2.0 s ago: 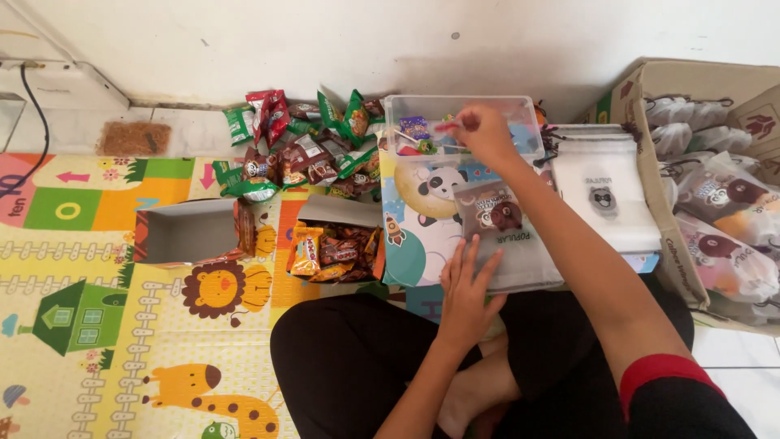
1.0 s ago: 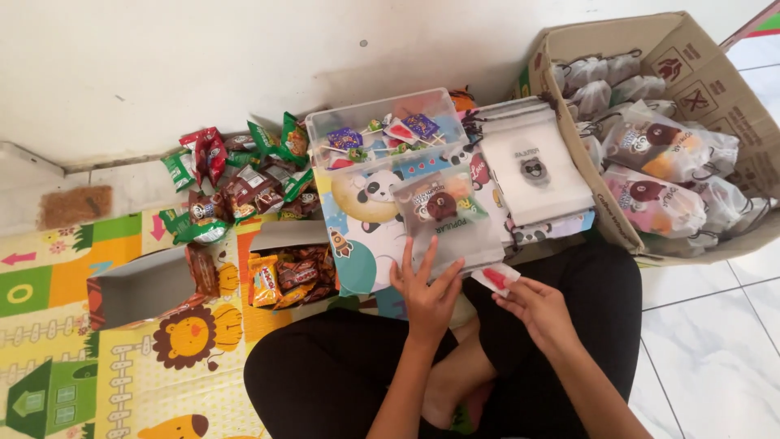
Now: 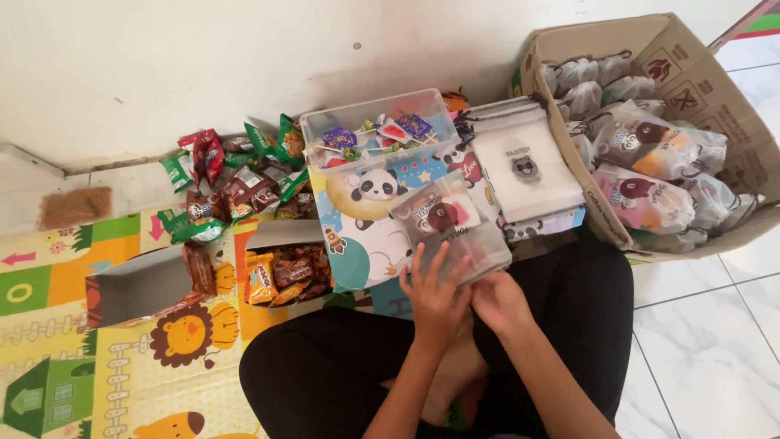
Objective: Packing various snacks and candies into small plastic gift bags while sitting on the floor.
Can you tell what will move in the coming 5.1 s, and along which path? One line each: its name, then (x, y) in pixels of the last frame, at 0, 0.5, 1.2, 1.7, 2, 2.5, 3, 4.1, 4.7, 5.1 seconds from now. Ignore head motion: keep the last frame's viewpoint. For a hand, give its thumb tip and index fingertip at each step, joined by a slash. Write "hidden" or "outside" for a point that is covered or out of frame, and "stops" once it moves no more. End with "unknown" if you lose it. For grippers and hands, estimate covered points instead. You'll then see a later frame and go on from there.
frosted bear-print drawstring bag: (451, 229) (451, 221) (451, 221) (451, 221) (451, 221) (451, 221) (440, 213) (424, 209) stops
orange snack packet: (260, 277) (260, 277) (260, 277) (366, 251) (496, 274) (465, 295) (466, 285) (420, 231) (418, 223) hidden
left hand: (470, 276)/(473, 257) (412, 283)/(424, 249) (281, 275)/(238, 275) (378, 257)/(357, 247) (505, 292)/(491, 259) (454, 276)/(449, 258) (436, 267)/(437, 261) (422, 267)/(425, 259) (402, 256)/(407, 252) (341, 255)/(346, 256)
right hand: (478, 277)/(476, 250) (491, 265)/(473, 262) (473, 289)/(461, 283) (481, 317)/(463, 309) (500, 285)/(499, 267) (477, 285)/(475, 272) (481, 274)/(484, 258) (452, 259)/(444, 260) (505, 227)/(503, 235) (551, 214)/(549, 228)

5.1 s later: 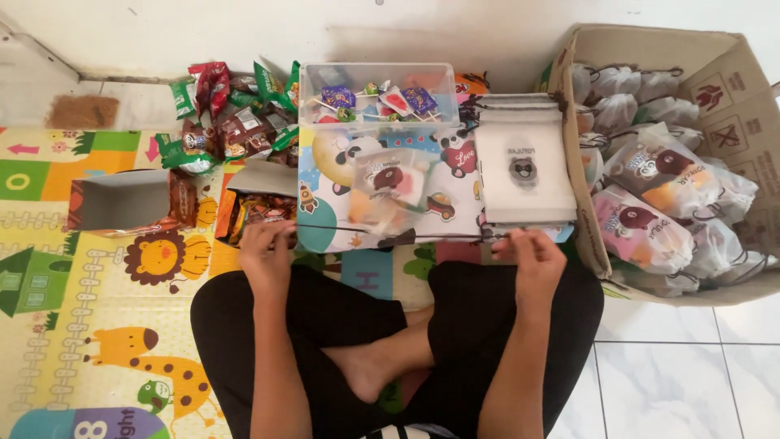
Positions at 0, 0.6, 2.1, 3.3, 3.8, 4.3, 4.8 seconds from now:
frosted bear-print drawstring bag: (388, 193) (348, 210) (371, 196) (535, 257) (650, 227) (643, 219) (643, 219)
left hand: (291, 223)/(294, 225) (328, 244)/(314, 216) (324, 235)/(326, 213) (459, 244)/(466, 223) (345, 222)/(350, 205) (350, 222)/(362, 217) (350, 219)/(365, 219)
right hand: (517, 230)/(512, 244) (405, 257)/(400, 241) (412, 248)/(416, 235) (587, 262)/(592, 276) (694, 238)/(737, 241) (523, 228)/(528, 201) (509, 235)/(509, 226)

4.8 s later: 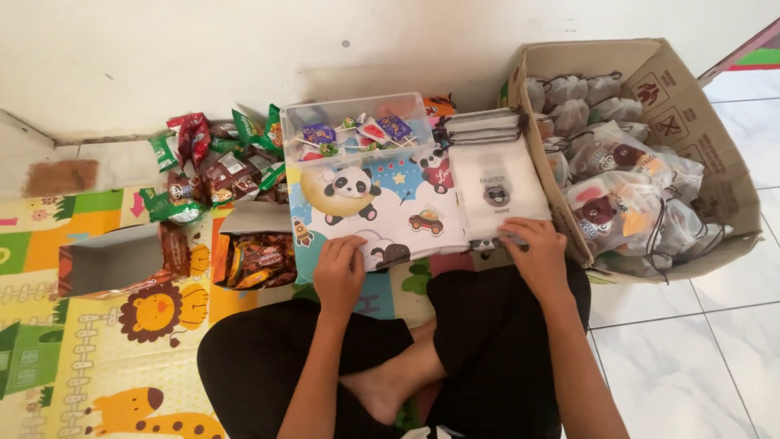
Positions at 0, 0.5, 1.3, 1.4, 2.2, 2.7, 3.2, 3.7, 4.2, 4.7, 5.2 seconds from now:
frosted bear-print drawstring bag: (496, 187) (496, 200) (417, 221) (411, 220) (417, 210) (422, 204) stops
green Garuda Rosta packet: hidden hidden hidden hidden hidden hidden (281, 168) (230, 166) (332, 228) (337, 232) (349, 232)
left hand: (352, 246)/(366, 244) (352, 249)/(364, 247) (381, 251)/(380, 221) (388, 251)/(384, 227) (388, 245)/(378, 218) (270, 213)/(268, 207) (288, 175)/(265, 154) (209, 174)/(204, 159) (320, 213)/(311, 193) (351, 245)/(313, 219) (351, 257)/(341, 226)
right hand: (500, 240)/(499, 232) (544, 218)/(534, 218) (413, 172)/(405, 174) (410, 166)/(407, 161) (391, 189)/(401, 169) (393, 186)/(403, 172) (400, 191)/(398, 172) (414, 185)/(416, 170) (379, 223)/(367, 218) (359, 245)/(350, 238) (356, 259)/(348, 240)

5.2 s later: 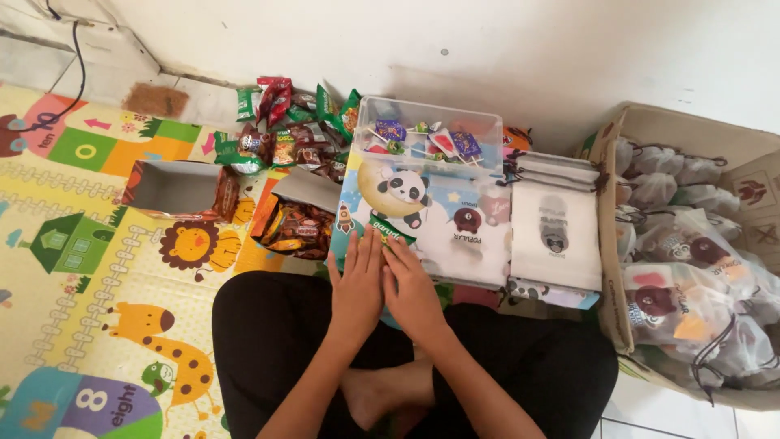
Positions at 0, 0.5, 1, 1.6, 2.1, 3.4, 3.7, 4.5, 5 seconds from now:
green Garuda Rosta packet: (388, 239) (378, 248) (363, 251) stops
brown Hello Panda packet: (305, 152) (305, 152) (304, 150) (367, 189) (479, 213) (385, 200) (389, 205) (367, 195) (367, 195)
left hand: (382, 264)/(382, 231) (335, 209)/(328, 186) (299, 176)/(303, 154) (370, 222)/(360, 176) (464, 271)/(479, 220) (375, 212)/(370, 217) (372, 211)/(363, 215) (289, 226)/(288, 221) (306, 241)/(288, 202)
right hand: (386, 269)/(384, 247) (384, 258)/(383, 244) (381, 264)/(381, 251) (390, 260)/(405, 212) (476, 235)/(476, 217) (464, 237)/(467, 213) (429, 258)/(428, 239) (382, 271)/(386, 241) (413, 272)/(415, 247)

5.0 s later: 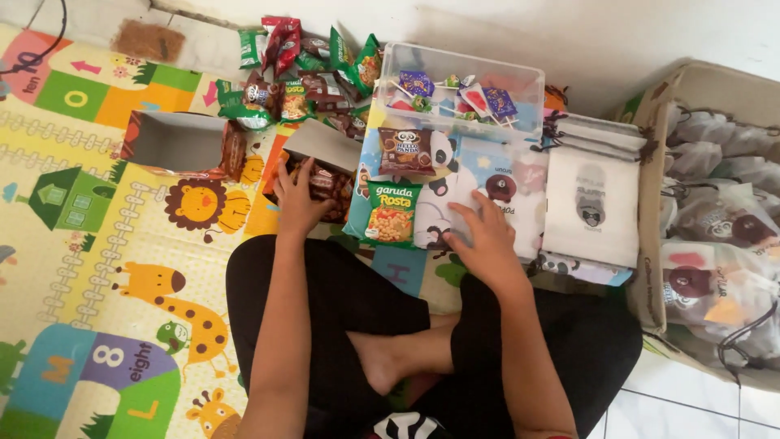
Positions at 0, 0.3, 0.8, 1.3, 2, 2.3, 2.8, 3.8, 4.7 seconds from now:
orange snack packet: hidden hidden (285, 184) (288, 182) (317, 178) (435, 205) (456, 221) (458, 191) (439, 160)
left hand: (330, 200)/(312, 158) (309, 202)/(306, 181) (302, 201)/(303, 199) (288, 191)/(288, 187) (281, 177)/(283, 179) (425, 240)/(430, 239) (438, 245)/(416, 210) (404, 233)/(409, 224) (319, 188)/(328, 187)
right hand: (447, 235)/(449, 209) (449, 236)/(451, 208) (449, 238)/(450, 207) (450, 241)/(451, 211) (456, 233)/(455, 206) (462, 221)/(447, 208) (448, 226)/(454, 234) (447, 207)/(485, 172) (485, 105)/(490, 93)

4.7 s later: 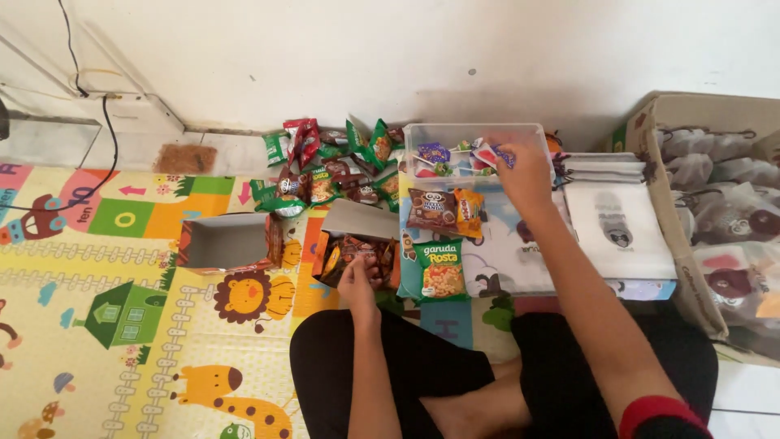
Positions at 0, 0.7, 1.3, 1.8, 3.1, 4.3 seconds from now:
frosted bear-print drawstring bag: (518, 238) (518, 238) (518, 238) (518, 238) (531, 236) (575, 235)
green Garuda Rosta packet: (440, 270) (440, 270) (440, 270) (440, 270) (665, 279) (589, 249)
red lollipop in purple-backed wrapper: (486, 154) (495, 219) (468, 259) stops
left hand: (360, 258)/(366, 256) (363, 259)/(366, 254) (366, 264)/(367, 258) (449, 269)/(424, 244) (541, 283)/(536, 280) (646, 286)/(638, 290)
right hand: (497, 160)/(499, 149) (489, 212)/(501, 207) (529, 268)/(523, 255) (537, 266)/(533, 251) (680, 284)/(682, 285) (605, 271)/(593, 271)

